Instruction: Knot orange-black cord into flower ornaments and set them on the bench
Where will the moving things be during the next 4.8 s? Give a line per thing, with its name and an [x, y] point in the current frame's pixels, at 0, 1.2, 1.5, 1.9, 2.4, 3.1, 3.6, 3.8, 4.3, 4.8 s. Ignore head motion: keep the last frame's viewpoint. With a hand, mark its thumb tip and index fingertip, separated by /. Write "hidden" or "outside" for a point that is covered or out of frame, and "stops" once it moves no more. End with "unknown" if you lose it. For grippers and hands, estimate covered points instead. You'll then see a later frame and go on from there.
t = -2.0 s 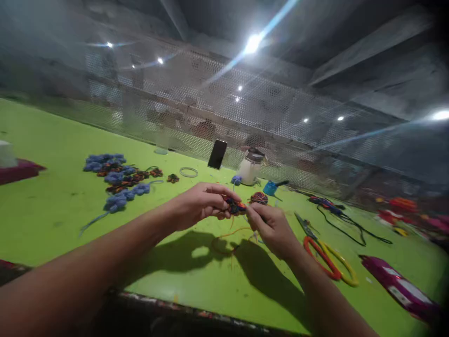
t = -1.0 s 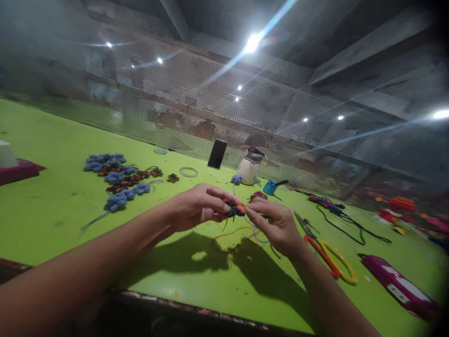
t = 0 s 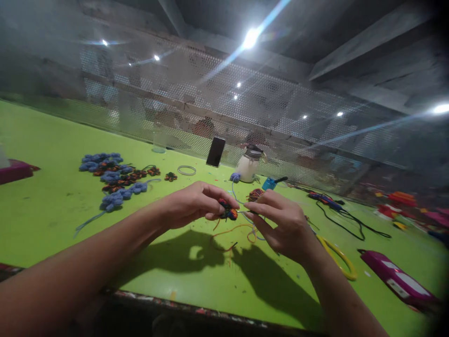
orange-black cord flower: [229, 212] [230, 201] [231, 202] [231, 200] [233, 209] [232, 208] [236, 208] [236, 208] [235, 210] [233, 219]
left hand: [223, 213]/[239, 209] [230, 209]/[239, 188] [236, 211]/[233, 198] [231, 207]/[233, 201] [229, 207]/[230, 207] [229, 203]/[232, 204] [234, 211]/[241, 199] [235, 211]/[241, 198] [236, 213]/[241, 199] [234, 218]/[240, 211]
right hand: [250, 217]/[243, 209] [241, 209]/[234, 205] [241, 214]/[233, 200] [236, 217]/[233, 209] [242, 212]/[238, 215] [245, 215]/[246, 221] [255, 208]/[257, 210] [255, 205]/[256, 205] [254, 204]/[252, 200] [250, 208]/[245, 207]

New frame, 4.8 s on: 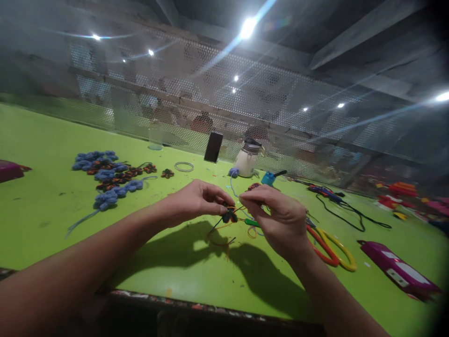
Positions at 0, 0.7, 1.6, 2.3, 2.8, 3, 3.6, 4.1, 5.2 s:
orange-black cord flower: [229, 214] [228, 209] [231, 217] [223, 218] [218, 223] [217, 227] [219, 227] [217, 229] [223, 217]
left hand: [230, 213]/[236, 206] [228, 211]/[234, 199] [229, 224]/[234, 215] [232, 211]/[228, 218] [234, 217]/[224, 223] [235, 218]/[229, 231] [233, 215]/[225, 225] [231, 217]/[227, 225] [234, 221]/[233, 216]
right hand: [246, 202]/[241, 201] [244, 204]/[240, 202] [237, 204]/[239, 210] [238, 213]/[244, 218] [238, 210]/[242, 217] [236, 212]/[239, 219] [229, 218]/[229, 221] [227, 222]/[220, 223] [227, 217]/[225, 211]

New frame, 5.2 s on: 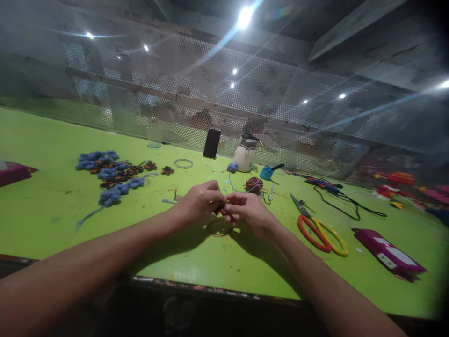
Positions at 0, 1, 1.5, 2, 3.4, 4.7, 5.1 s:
orange-black cord flower: [220, 209] [228, 207] [217, 217] [217, 224] [222, 211] [222, 200] [227, 200]
left hand: [230, 212]/[230, 208] [227, 206]/[229, 207] [227, 210]/[227, 205] [223, 220]/[225, 218] [221, 206]/[223, 205] [220, 194]/[224, 197] [223, 197]/[221, 204]
right hand: [224, 209]/[222, 203] [238, 205]/[234, 206] [235, 207]/[231, 207] [228, 210]/[221, 216] [228, 202]/[224, 202] [229, 196]/[227, 196] [237, 192]/[234, 194]

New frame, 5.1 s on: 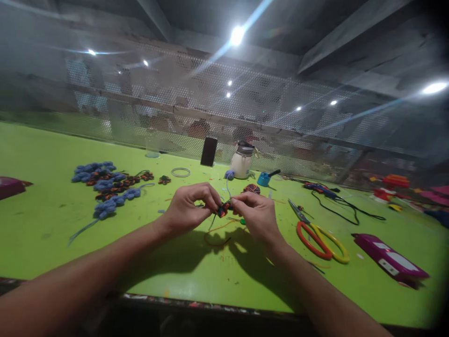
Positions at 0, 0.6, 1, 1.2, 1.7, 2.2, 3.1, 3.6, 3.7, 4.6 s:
orange-black cord flower: [223, 209] [215, 204] [219, 207] [218, 202] [219, 200] [225, 200] [220, 203] [217, 207] [217, 209] [216, 205]
left hand: [218, 206]/[217, 214] [216, 199]/[217, 195] [226, 211]/[229, 207] [226, 213]/[227, 210] [224, 209]/[226, 212] [225, 203]/[223, 197] [217, 204]/[222, 197] [220, 203]/[219, 200] [220, 205]/[220, 202] [221, 213]/[225, 202]
right hand: [232, 200]/[230, 202] [228, 203]/[225, 203] [226, 202]/[228, 205] [228, 200]/[230, 203] [225, 203]/[223, 206] [228, 200]/[225, 202] [228, 200]/[226, 205] [224, 205]/[226, 205] [225, 203]/[227, 197] [222, 209]/[221, 208]

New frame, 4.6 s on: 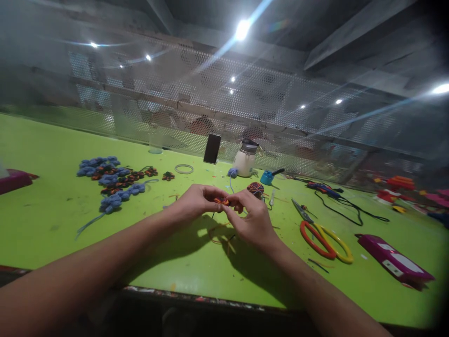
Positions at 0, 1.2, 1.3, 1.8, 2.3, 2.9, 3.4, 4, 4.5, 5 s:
orange-black cord flower: [222, 202] [223, 201] [223, 201] [225, 206] [227, 201] [222, 204] [224, 205] [223, 210] [220, 211] [216, 215]
left hand: [227, 210]/[231, 199] [221, 207]/[230, 191] [222, 207]/[230, 191] [226, 195]/[227, 190] [232, 204]/[228, 203] [228, 200]/[224, 204] [227, 202]/[228, 203] [224, 212]/[228, 188] [221, 211]/[225, 209] [227, 207]/[226, 208]
right hand: [228, 206]/[227, 205] [236, 197]/[232, 195] [232, 201]/[227, 204] [228, 203]/[228, 205] [230, 201]/[230, 204] [225, 204]/[227, 206] [221, 220]/[218, 190] [223, 222]/[213, 202] [226, 216]/[223, 221] [227, 214]/[225, 220]

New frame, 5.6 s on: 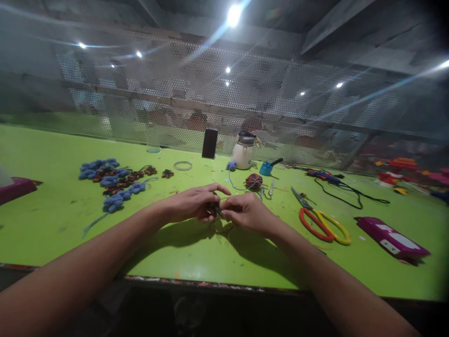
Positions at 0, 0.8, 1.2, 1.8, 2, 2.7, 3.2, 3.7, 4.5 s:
orange-black cord flower: [213, 209] [215, 201] [217, 201] [218, 195] [216, 197] [218, 204] [218, 204] [217, 211] [217, 210]
left hand: [222, 199]/[232, 195] [219, 189]/[230, 187] [221, 192]/[230, 192] [221, 189]/[230, 186] [223, 192]/[233, 188] [227, 196]/[232, 196] [226, 206]/[229, 207] [224, 210]/[222, 219] [226, 206]/[224, 212]
right hand: [222, 214]/[219, 218] [224, 206]/[220, 200] [227, 200]/[220, 193] [222, 202]/[221, 195] [221, 203]/[218, 199] [221, 203]/[221, 204] [227, 200]/[228, 200] [229, 204]/[230, 203] [229, 204]/[230, 204]

